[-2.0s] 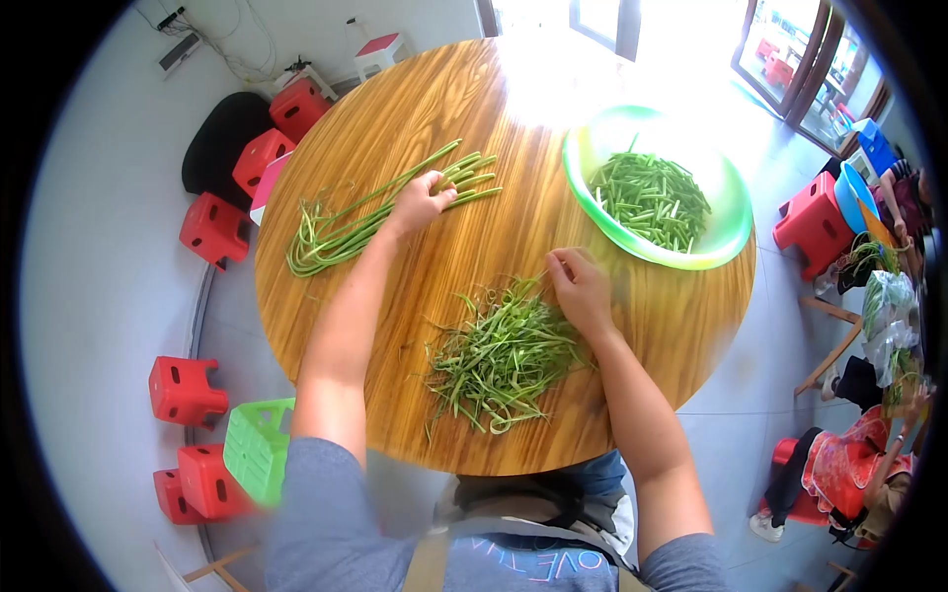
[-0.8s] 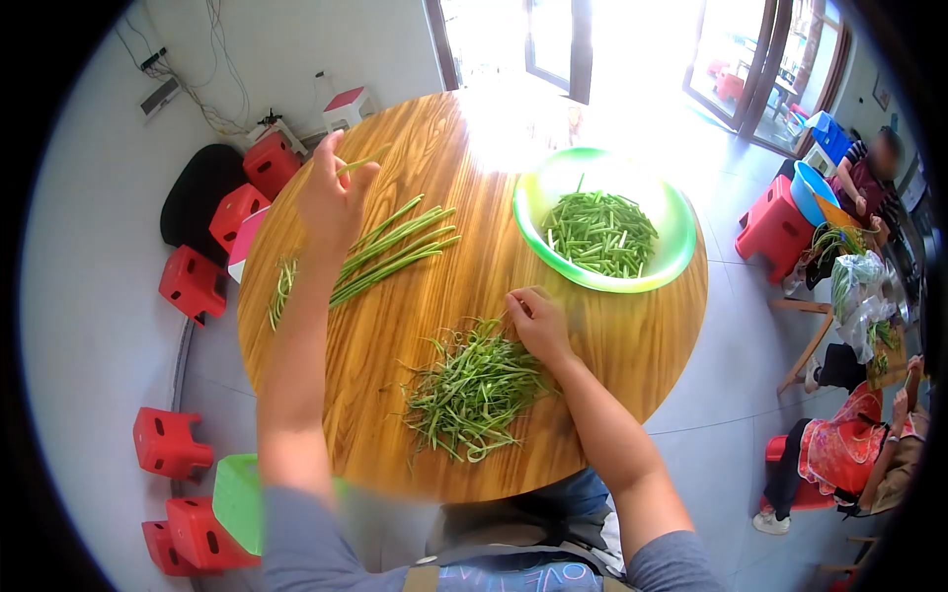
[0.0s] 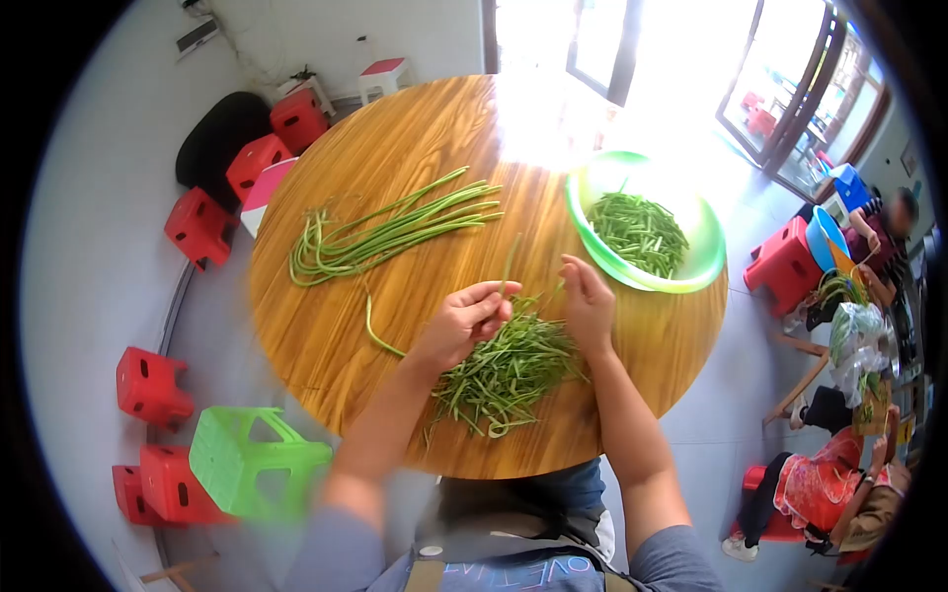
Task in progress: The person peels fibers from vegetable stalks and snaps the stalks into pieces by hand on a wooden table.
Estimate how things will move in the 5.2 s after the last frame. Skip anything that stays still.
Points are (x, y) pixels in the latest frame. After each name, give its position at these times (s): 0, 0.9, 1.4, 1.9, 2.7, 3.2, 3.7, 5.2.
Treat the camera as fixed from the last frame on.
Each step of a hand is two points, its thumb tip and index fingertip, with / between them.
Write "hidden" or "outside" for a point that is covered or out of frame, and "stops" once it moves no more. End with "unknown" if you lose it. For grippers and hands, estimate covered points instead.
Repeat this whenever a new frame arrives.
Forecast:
long green vegetable stalk: (430, 348) (423, 364) (415, 362) (425, 351) (495, 347) (494, 340) (446, 313) (489, 331)
left hand: (499, 292)/(516, 289) (508, 315)/(516, 323) (481, 302)/(492, 307) (495, 306)/(512, 305) (510, 315)/(521, 323) (496, 304)/(508, 311) (451, 276)/(466, 280) (484, 310)/(484, 326)
right hand: (569, 267)/(566, 257) (529, 282)/(528, 281) (493, 329)/(490, 321) (515, 297)/(512, 281) (524, 289)/(533, 284) (526, 303)/(532, 297) (494, 350)/(488, 341) (522, 321)/(531, 319)

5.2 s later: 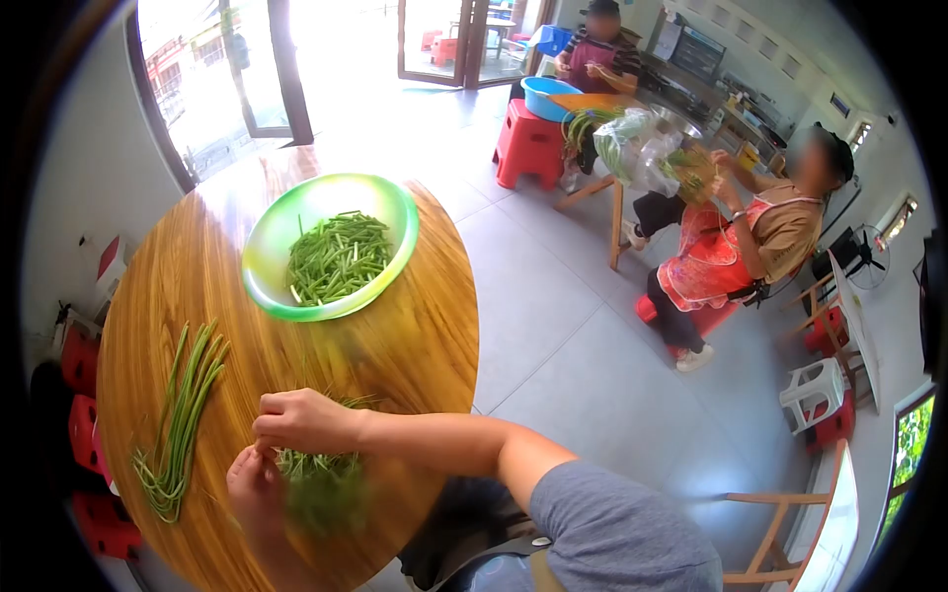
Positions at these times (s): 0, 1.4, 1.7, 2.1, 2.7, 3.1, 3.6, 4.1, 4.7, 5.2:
long green vegetable stalk: (267, 465) (223, 457) (219, 455) (269, 483) (263, 486) (267, 486) (265, 492) (244, 484) (267, 480) (250, 455)
left hand: (255, 448)/(266, 460) (208, 448)/(219, 439) (210, 452)/(219, 441) (257, 440)/(275, 446) (256, 446)/(273, 449) (264, 446)/(282, 453) (264, 441)/(281, 447) (229, 450)/(247, 437) (258, 445)/(277, 443) (229, 441)/(239, 432)
right hand: (272, 440)/(276, 433) (275, 470)/(268, 462) (280, 461)/(274, 451) (264, 436)/(258, 430) (265, 360)/(255, 394) (256, 403)/(251, 412) (255, 447)/(241, 438) (263, 386)/(260, 378) (261, 429)/(260, 427) (267, 468)/(265, 467)

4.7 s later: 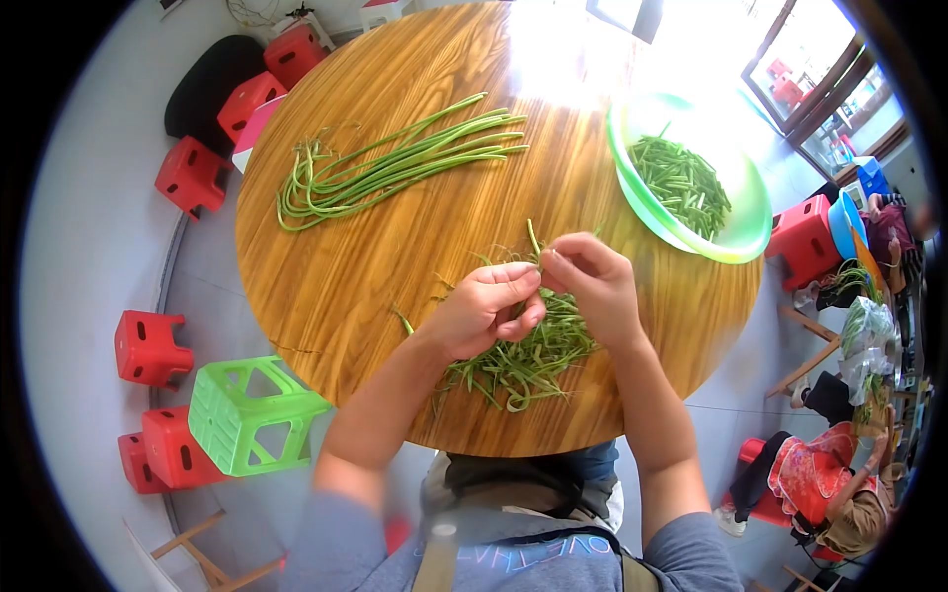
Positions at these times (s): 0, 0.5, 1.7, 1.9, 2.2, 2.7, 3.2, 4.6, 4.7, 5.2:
long green vegetable stalk: (496, 306) (495, 265) (504, 282) (498, 288) (500, 288) (498, 281) (493, 298) (513, 292) (515, 291) (508, 272)
left hand: (530, 271)/(550, 287) (485, 233)/(506, 236) (516, 260)/(536, 268) (518, 263)/(535, 276) (520, 266)/(535, 280) (511, 256)/(529, 271) (523, 269)/(534, 287) (524, 286)/(524, 306) (517, 265)/(525, 290) (515, 256)/(539, 270)
right hand: (550, 261)/(547, 257) (528, 303)/(528, 300) (560, 264)/(557, 264) (571, 232)/(561, 237) (576, 245)/(576, 242) (566, 247)/(562, 246) (538, 274)/(538, 255) (550, 287)/(555, 283) (551, 289)/(557, 286) (594, 227)/(578, 213)

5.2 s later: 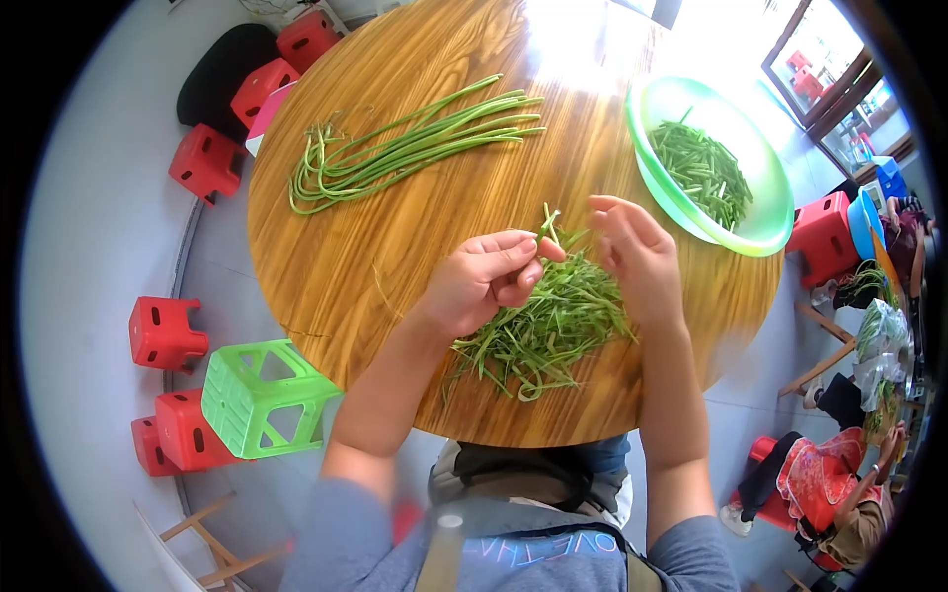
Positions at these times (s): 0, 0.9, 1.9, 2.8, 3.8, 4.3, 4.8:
long green vegetable stalk: (521, 258) (524, 272) (457, 249) (535, 263) (517, 277) (505, 267) (518, 276)
left hand: (529, 241)/(554, 256) (536, 247)/(549, 256) (442, 195)/(463, 191) (536, 242)/(549, 258) (539, 259)/(551, 272) (531, 233)/(559, 246) (539, 244)/(566, 269)
right hand: (612, 213)/(595, 198) (556, 261)/(557, 257) (581, 344)/(585, 339) (588, 231)/(574, 216) (538, 281)/(540, 264) (618, 226)/(606, 221) (571, 247)/(557, 241)

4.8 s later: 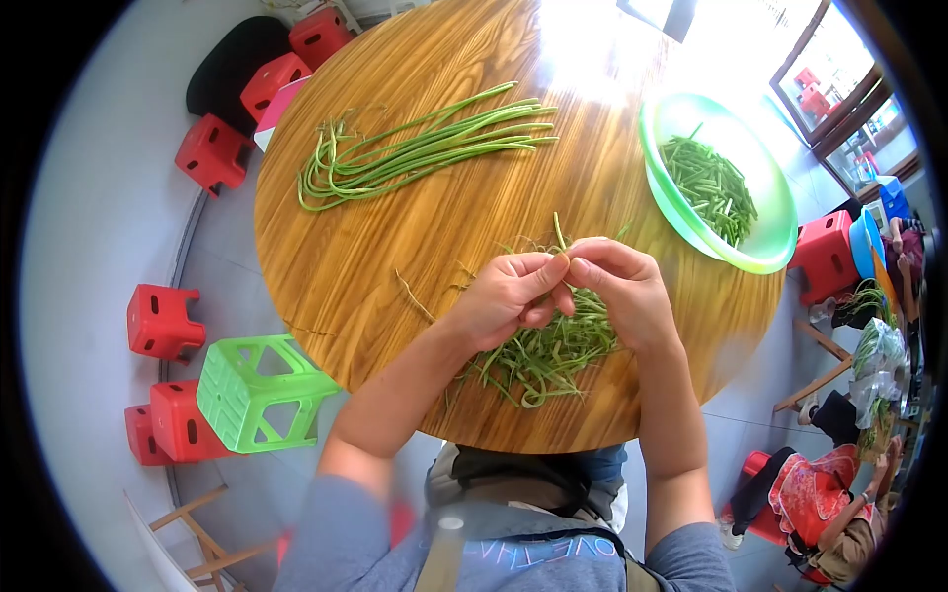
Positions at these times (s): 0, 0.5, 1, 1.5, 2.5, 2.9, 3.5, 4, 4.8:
long green vegetable stalk: (530, 284) (537, 291) (531, 288) (530, 259) (553, 293) (476, 220) (519, 247) (556, 284) (539, 283)
left hand: (553, 253)/(577, 279) (565, 278)/(575, 295) (554, 270)/(557, 293) (528, 234)/(553, 248) (557, 262)/(575, 280) (452, 193)/(481, 191) (517, 237)/(548, 231) (571, 286)/(587, 300) (551, 268)/(556, 298)
right hand: (584, 258)/(570, 251) (599, 240)/(587, 236) (561, 277)/(566, 270) (654, 232)/(646, 224) (582, 265)/(585, 256) (562, 336)/(561, 331) (559, 283)/(561, 281) (590, 251)/(578, 250) (568, 270)/(569, 260)

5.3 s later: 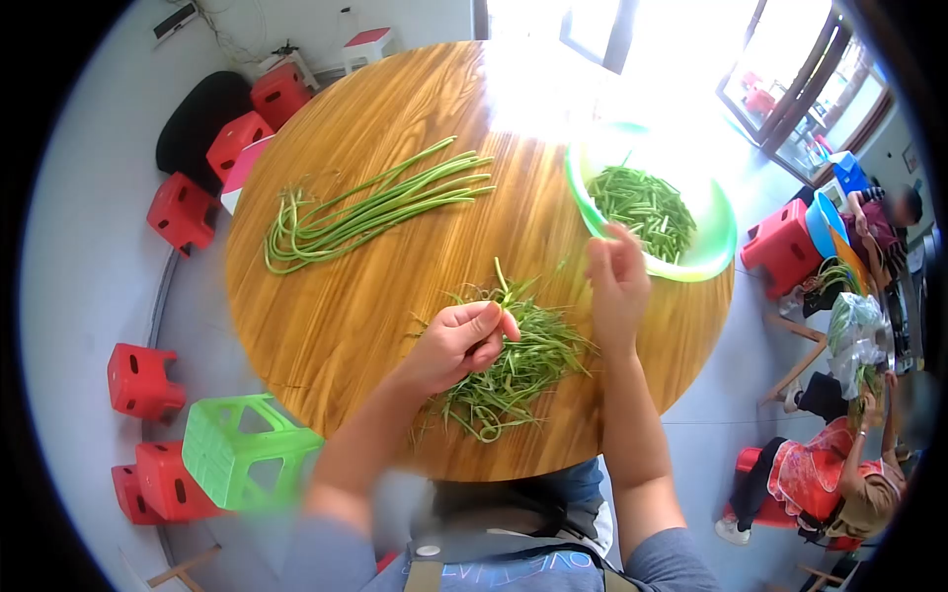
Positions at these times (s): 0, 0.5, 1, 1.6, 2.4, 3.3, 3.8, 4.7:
long green vegetable stalk: (486, 320) (496, 316) (434, 284) (441, 275) (447, 273) (493, 318) (473, 324) (497, 308)
left hand: (493, 305)/(514, 334) (504, 304)/(518, 324) (423, 264)/(442, 269) (426, 264)/(447, 279) (431, 268)/(450, 290) (489, 313)/(502, 328) (481, 310)/(495, 327) (495, 316)/(502, 321)
right hand: (591, 240)/(599, 224) (517, 292)/(526, 289) (484, 356)/(489, 351) (493, 353)/(486, 332) (521, 307)/(518, 276) (522, 287)/(510, 286) (499, 329)/(485, 315) (525, 291)/(514, 295)

